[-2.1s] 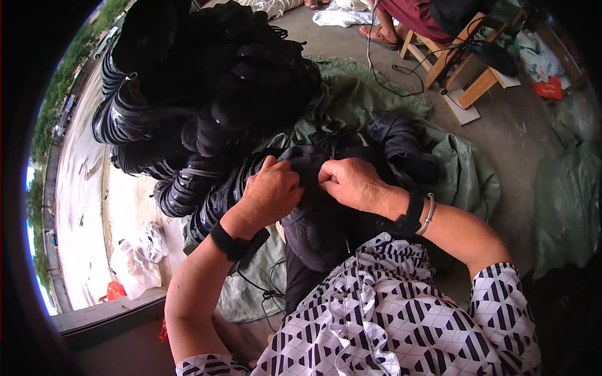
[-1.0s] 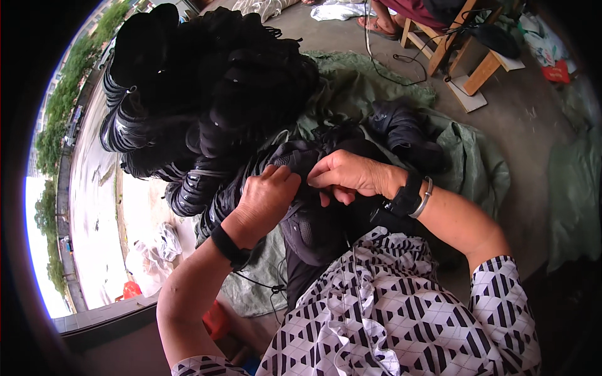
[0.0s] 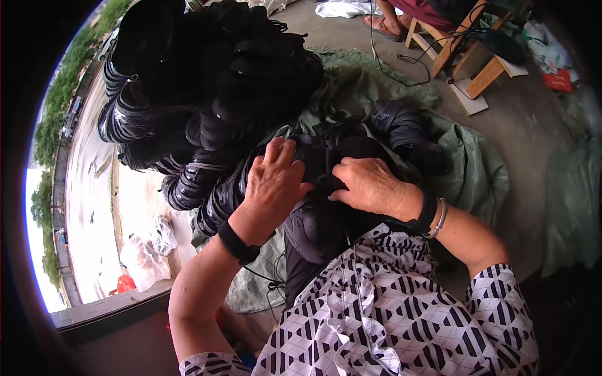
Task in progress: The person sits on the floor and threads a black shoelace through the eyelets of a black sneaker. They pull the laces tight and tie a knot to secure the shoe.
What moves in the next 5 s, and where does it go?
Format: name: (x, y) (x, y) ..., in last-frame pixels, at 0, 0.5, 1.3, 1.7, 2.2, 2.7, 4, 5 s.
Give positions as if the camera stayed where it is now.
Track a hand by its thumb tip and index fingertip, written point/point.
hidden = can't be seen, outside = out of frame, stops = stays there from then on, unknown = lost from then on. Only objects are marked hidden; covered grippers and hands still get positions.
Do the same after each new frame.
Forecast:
black sneaker upper: (313, 204) (307, 200) (307, 200) (307, 200) (324, 190) (320, 194) (306, 202) (303, 199)
black shoelace: (322, 188) (332, 180) (324, 177) (310, 183) (325, 182) (321, 183) (297, 198) (300, 184)
left hand: (301, 187)/(295, 176) (284, 204)/(273, 208) (126, 228)/(129, 223) (221, 198)/(237, 199) (316, 206)/(312, 198) (295, 182)/(298, 167) (284, 206)/(284, 218) (229, 192)/(225, 198)
right hand: (335, 195)/(344, 181) (360, 180)/(367, 176) (459, 112)/(465, 133) (422, 130)/(414, 137) (341, 184)/(342, 172) (336, 185)/(341, 177) (317, 201)/(325, 193) (350, 184)/(357, 181)

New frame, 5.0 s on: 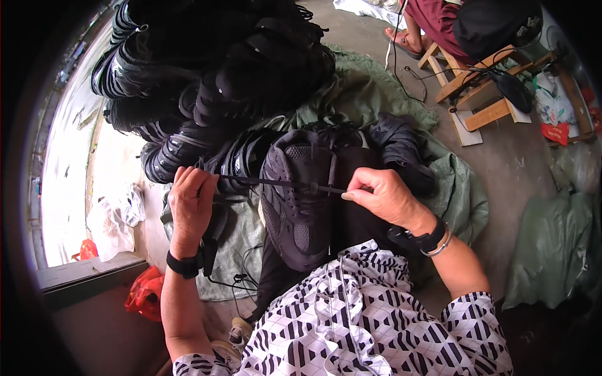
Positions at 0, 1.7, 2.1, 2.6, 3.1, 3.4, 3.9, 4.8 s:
left hand: (217, 177)/(212, 184) (223, 174)/(226, 187) (234, 177)/(235, 190) (235, 188)/(240, 201) (222, 181)/(225, 193) (234, 192)/(237, 184) (246, 190)/(255, 195) (271, 189)/(274, 197)
right hand: (347, 194)/(355, 193) (344, 181)/(343, 171) (349, 192)/(352, 188) (333, 213)/(336, 206) (376, 194)/(375, 201) (405, 162)/(398, 151) (334, 186)/(338, 184) (336, 186)/(337, 185)

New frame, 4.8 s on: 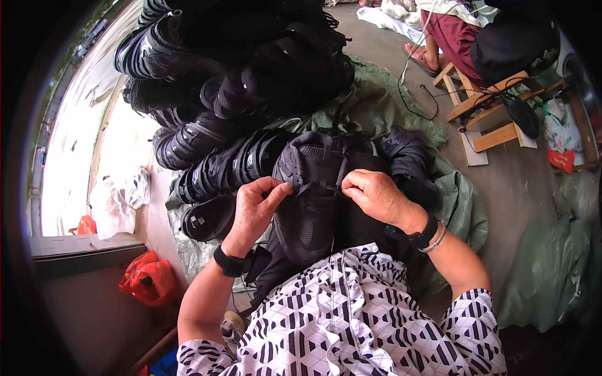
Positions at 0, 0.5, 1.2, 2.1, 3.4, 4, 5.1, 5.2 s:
black sneaker upper: (309, 197) (313, 197) (309, 201) (314, 211) (307, 208) (316, 205) (311, 201) (311, 201)
black shoelace: (313, 190) (321, 180) (319, 189) (392, 150) (288, 182) (330, 183) (423, 177) (425, 174)
left hand: (286, 185)/(287, 193) (296, 181)/(292, 177) (288, 187)/(298, 181) (326, 205)/(315, 194) (277, 186)/(278, 177) (310, 189)/(301, 184) (348, 162)/(349, 173) (343, 151)/(339, 169)
right hand: (348, 190)/(349, 188) (351, 188)/(350, 180) (338, 186)/(341, 184) (435, 100)/(413, 85) (301, 183)/(299, 181) (341, 185)/(340, 193) unknown

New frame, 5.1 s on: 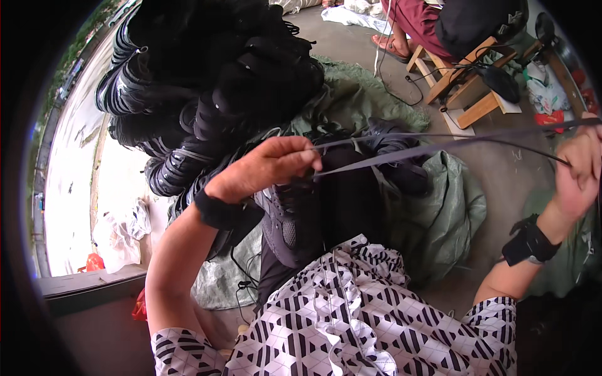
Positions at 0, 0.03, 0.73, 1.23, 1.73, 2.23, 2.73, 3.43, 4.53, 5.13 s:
black shoelace: (386, 158) (386, 154) (301, 183) (288, 188) (290, 186) (293, 186) (292, 183) (295, 175) (339, 142) (291, 192)
left hand: (317, 159)/(321, 170) (308, 149)/(309, 168) (148, 182)/(155, 183) (163, 194)/(168, 187) (252, 189)/(257, 189) (268, 182)/(265, 190) (263, 186)/(272, 169) (273, 181)/(285, 168) (267, 191)/(280, 176) (261, 187)/(273, 174)

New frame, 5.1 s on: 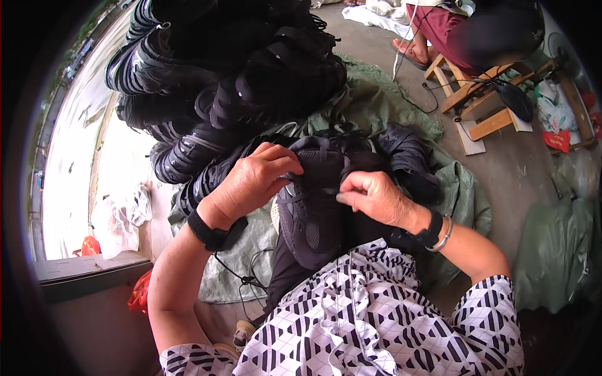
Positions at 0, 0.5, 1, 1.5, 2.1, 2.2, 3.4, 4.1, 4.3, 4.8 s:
black sneaker upper: (312, 202) (313, 205) (316, 203) (314, 202) (329, 214) (329, 214) (305, 200) (297, 201) (303, 202) (307, 201)
black shoelace: (315, 192) (296, 180) (330, 142) (358, 136) (403, 182) (410, 164) (317, 180) (308, 183) (306, 183) (282, 176)
left hand: (284, 183)/(299, 172) (282, 183)/(284, 178) (298, 195)/(300, 183) (290, 212)/(287, 203) (359, 169)/(371, 158) (341, 175)/(354, 188) (280, 179)/(275, 161) (268, 166)/(276, 184) (265, 172)/(274, 180) (168, 164)/(177, 161)
right hand: (339, 202)/(342, 202) (307, 178)/(302, 174) (351, 120)/(353, 124) (425, 95)/(418, 94) (510, 82)/(478, 65) (516, 88)/(474, 73) (362, 168)/(353, 147) (344, 179)/(346, 176) (348, 181)/(350, 178) (347, 175)/(345, 169)

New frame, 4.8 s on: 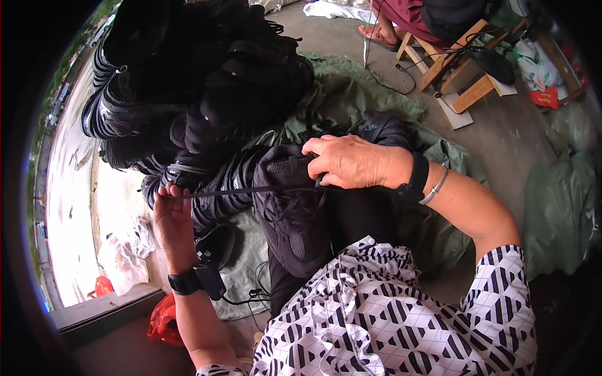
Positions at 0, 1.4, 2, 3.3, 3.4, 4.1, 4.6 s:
black shoelace: (263, 189) (278, 200) (286, 200) (286, 196) (289, 196) (292, 200) (278, 199)
left hand: (154, 199)/(161, 195) (248, 182)/(255, 188) (266, 188)/(261, 192) (263, 185)/(267, 202) (259, 184)/(264, 202) (259, 194)/(257, 192) (224, 169)/(236, 169)
right hand: (322, 178)/(319, 172) (293, 176)/(294, 172) (284, 180)/(280, 177) (296, 171)/(296, 166) (303, 164)/(305, 160) (318, 184)/(333, 192) (306, 204)/(317, 197)

